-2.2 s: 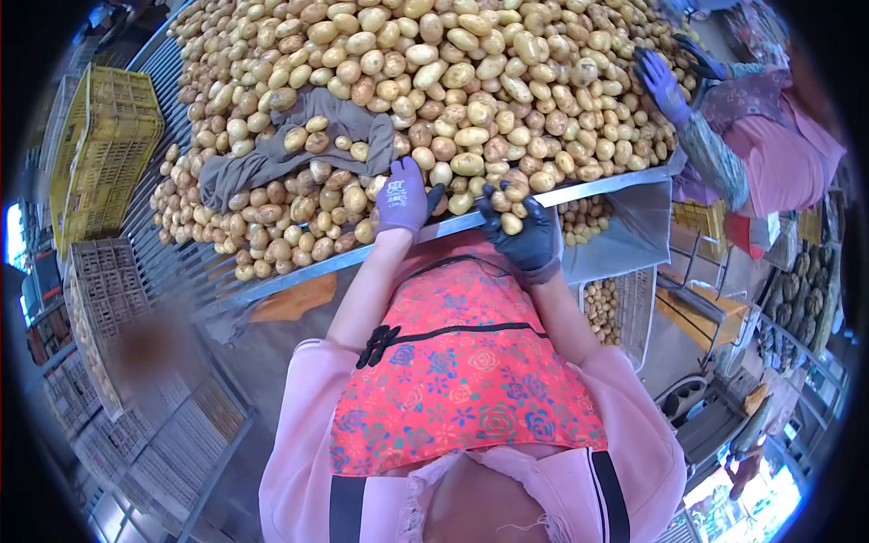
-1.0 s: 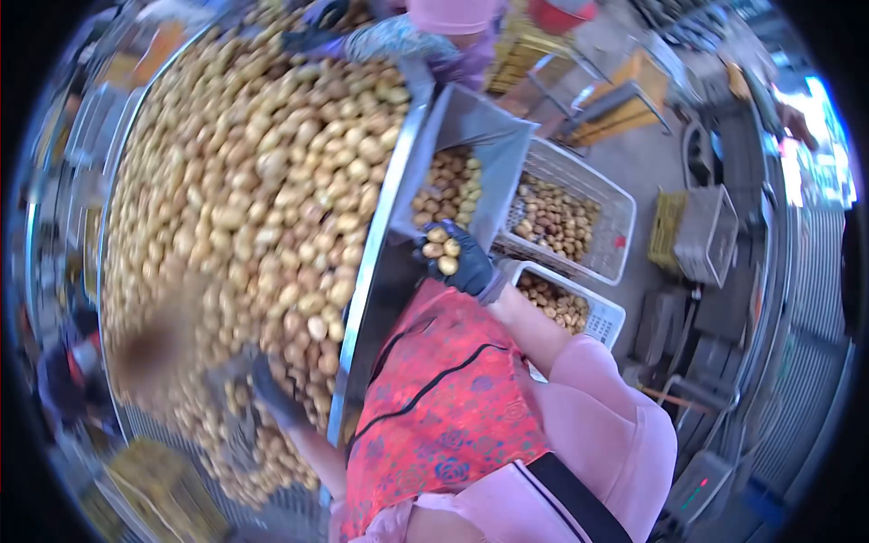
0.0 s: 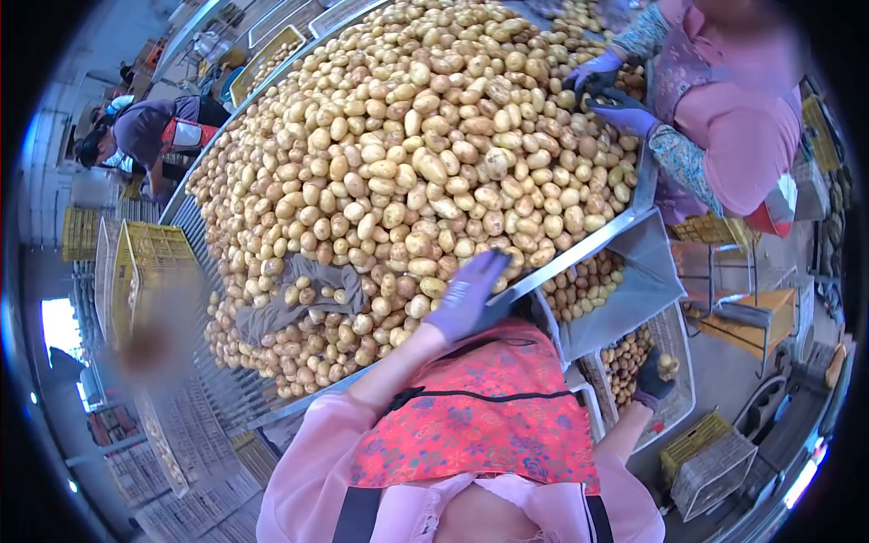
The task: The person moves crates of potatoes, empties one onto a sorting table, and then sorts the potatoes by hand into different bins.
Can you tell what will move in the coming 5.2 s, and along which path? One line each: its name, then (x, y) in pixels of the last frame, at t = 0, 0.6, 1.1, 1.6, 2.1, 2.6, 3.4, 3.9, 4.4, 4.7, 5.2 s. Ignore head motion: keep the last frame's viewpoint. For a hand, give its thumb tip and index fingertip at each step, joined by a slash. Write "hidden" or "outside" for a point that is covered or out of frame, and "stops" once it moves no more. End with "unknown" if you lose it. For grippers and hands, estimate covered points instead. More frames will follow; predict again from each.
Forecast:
yellow potato: hidden hidden hidden hidden hidden hidden hidden hidden (618, 133) (608, 153) (650, 172)
left hand: (511, 299)/(508, 258) (409, 184)/(395, 162) (415, 67)/(407, 54) (418, 91)/(415, 81) (412, 152)/(411, 137) (447, 159)/(438, 147) (498, 132)/(500, 111) (461, 166)/(464, 139) (456, 175)/(448, 151) (475, 170)/(470, 146) (573, 212)/(581, 192)
right hand: (668, 355)/(663, 341) (429, 165)/(431, 137) (428, 102)/(426, 89) (399, 47)/(400, 48) (506, 93)/(498, 86) (644, 272)/(660, 270) (583, 145)/(607, 132) (530, 147)/(543, 122) (566, 155)/(579, 131) (624, 153)/(626, 146) (639, 180)/(643, 173)

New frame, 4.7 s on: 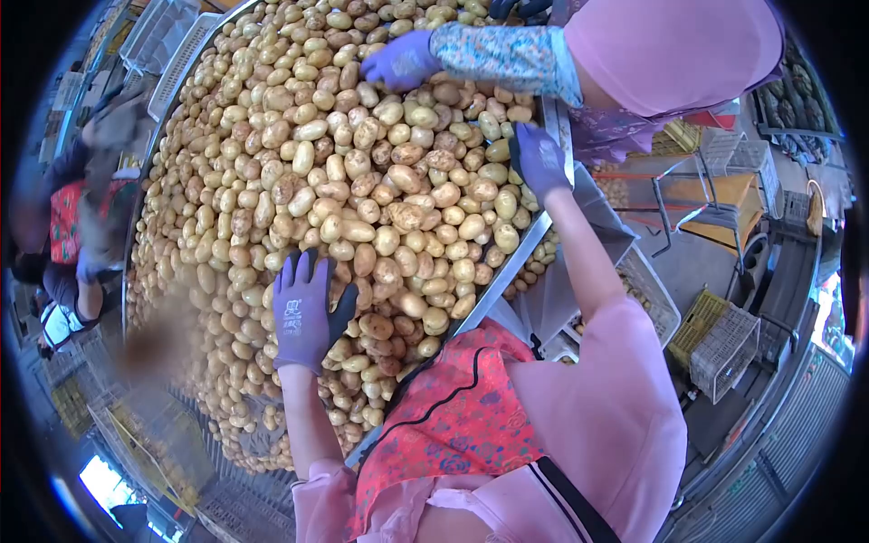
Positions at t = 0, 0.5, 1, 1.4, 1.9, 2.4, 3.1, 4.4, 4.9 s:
yellow potato: (500, 151) (561, 176) hidden hidden hidden hidden hidden hidden hidden
left hand: (345, 292)/(326, 266) (476, 273)/(477, 244) (485, 262)/(487, 239) (348, 310)/(351, 295) (313, 317)/(316, 286) (317, 385)/(307, 369) (383, 398)/(368, 378) (286, 197)/(263, 173) (317, 281)/(307, 277)
right hand: (521, 141)/(521, 127) (549, 188)/(553, 172) (557, 254)/(578, 234) (419, 101)/(427, 87) (428, 212)/(416, 192) (456, 216)/(411, 236) (661, 235)/(659, 227) (589, 237)/(594, 222) (378, 185)/(389, 146)

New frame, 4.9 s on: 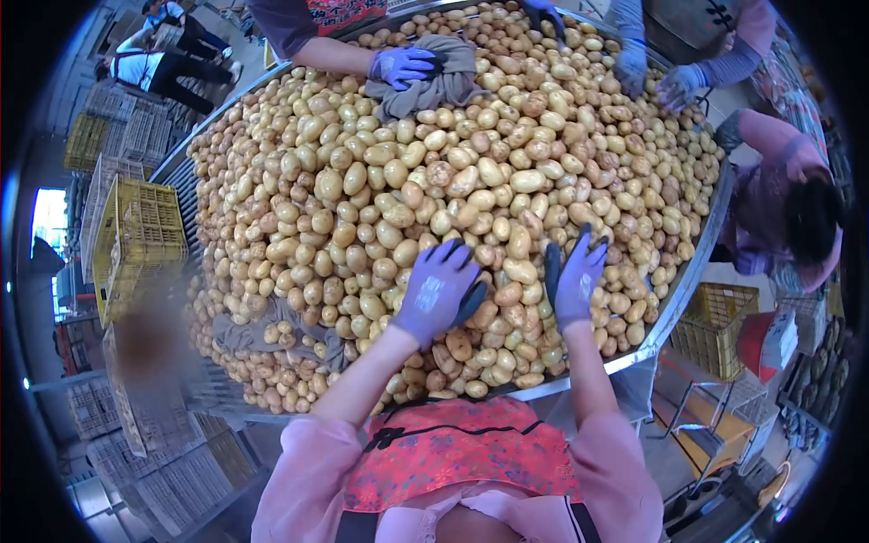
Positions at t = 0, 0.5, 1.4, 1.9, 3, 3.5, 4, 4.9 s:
left hand: (479, 283)/(473, 272) (396, 160)/(386, 158) (367, 181)/(357, 175) (361, 248)/(345, 215) (480, 269)/(493, 248) (451, 300)/(456, 285) (348, 322)/(353, 308) (310, 308)/(307, 281)
right hand: (563, 251)/(592, 232) (520, 95)/(523, 82) (459, 169)/(439, 151) (460, 196)/(434, 175) (590, 362)/(609, 349) (574, 201)/(598, 190) (446, 201)/(463, 160) (388, 272)/(384, 251)

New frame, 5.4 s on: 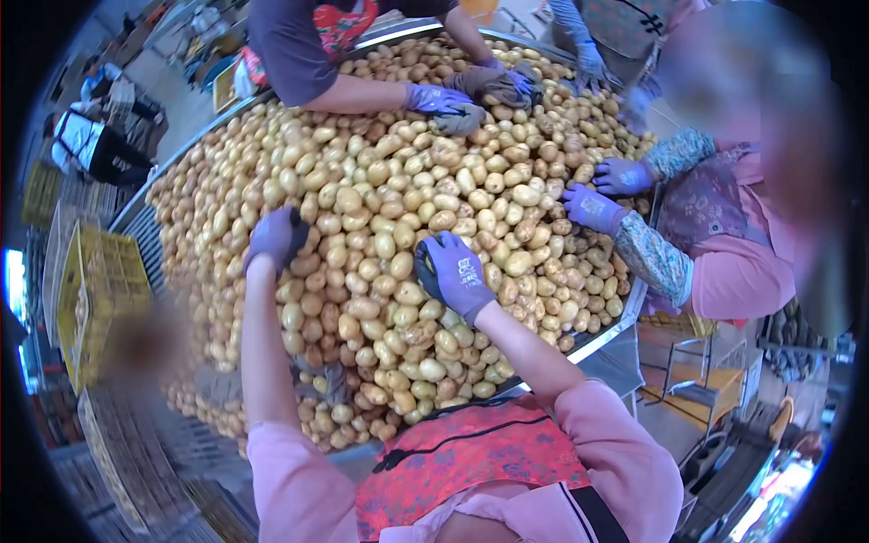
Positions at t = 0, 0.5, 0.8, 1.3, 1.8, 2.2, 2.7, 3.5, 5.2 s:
left hand: (300, 224)/(294, 224) (289, 237)/(299, 232) (440, 255)/(442, 239) (445, 267)/(441, 252) (448, 272)/(446, 259) (450, 255)/(444, 254) (544, 316)/(536, 284) (449, 376)/(446, 353) (451, 315)/(447, 297)
right hand: (422, 263)/(426, 248) (468, 198)/(481, 173) (509, 252)/(533, 225) (544, 249)/(571, 225) (431, 120)/(443, 90) (528, 226)/(541, 189) (545, 298)/(525, 281) (670, 369)/(676, 362) (635, 409)/(628, 397)

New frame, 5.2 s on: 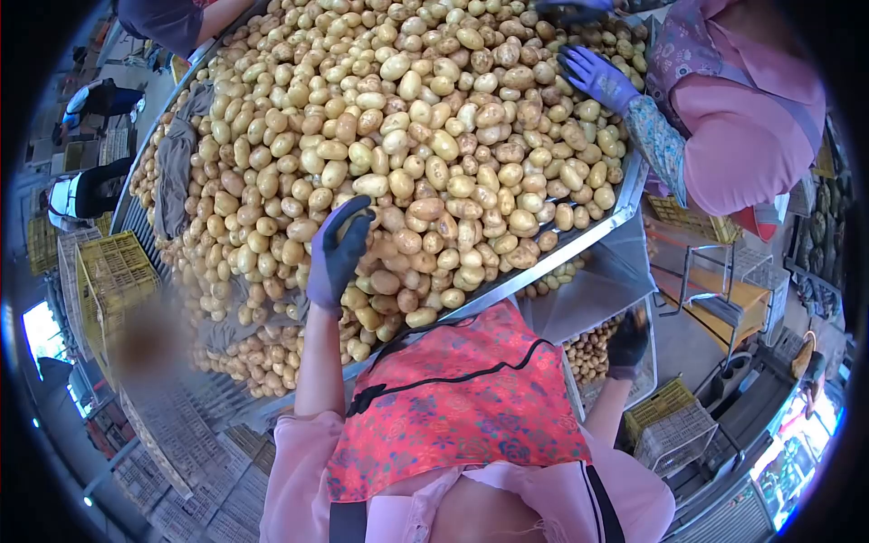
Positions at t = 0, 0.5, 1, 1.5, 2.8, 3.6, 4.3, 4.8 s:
handful of small potatoes: hidden hidden hidden (524, 226) hidden (479, 230) (598, 375) hidden
oval yellow potato: hidden hidden hidden hidden hidden (401, 255) (564, 346) (541, 341)
left hand: (368, 225)/(366, 205) (362, 242)/(328, 205) (421, 212)/(414, 192) (386, 220)/(385, 206) (370, 226)/(366, 210) (435, 255)/(422, 215) (576, 363)/(590, 310) (547, 354)/(557, 329)
right hand: (641, 323)/(634, 308) (455, 135)/(446, 103) (462, 170)/(454, 162) (536, 217)/(518, 205) (480, 135)/(477, 122) (488, 220)/(458, 198) (615, 372)/(612, 361) (709, 310)/(724, 320)

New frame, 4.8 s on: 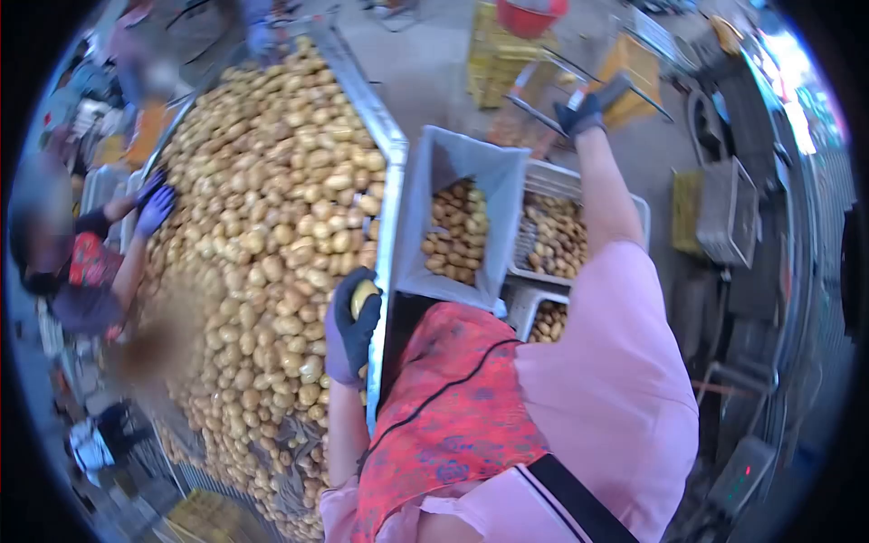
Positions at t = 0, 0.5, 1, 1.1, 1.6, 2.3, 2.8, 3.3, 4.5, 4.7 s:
left hand: (379, 301)/(372, 278) (273, 287)/(261, 272) (245, 223)/(240, 205) (250, 219)/(244, 202) (266, 210)/(249, 196) (268, 220)/(251, 205) (249, 267)/(231, 250) (252, 273)/(235, 260) (248, 176)/(248, 165) (245, 197)/(246, 186)
right hand: (552, 104)/(579, 91) (347, 203)/(357, 166) (291, 104)/(288, 90) (293, 104)/(287, 90) (285, 96)/(272, 102) (607, 84)/(611, 80) (310, 72)/(326, 50) (219, 121)/(220, 122) (245, 120)/(240, 118) (288, 109)/(293, 100)

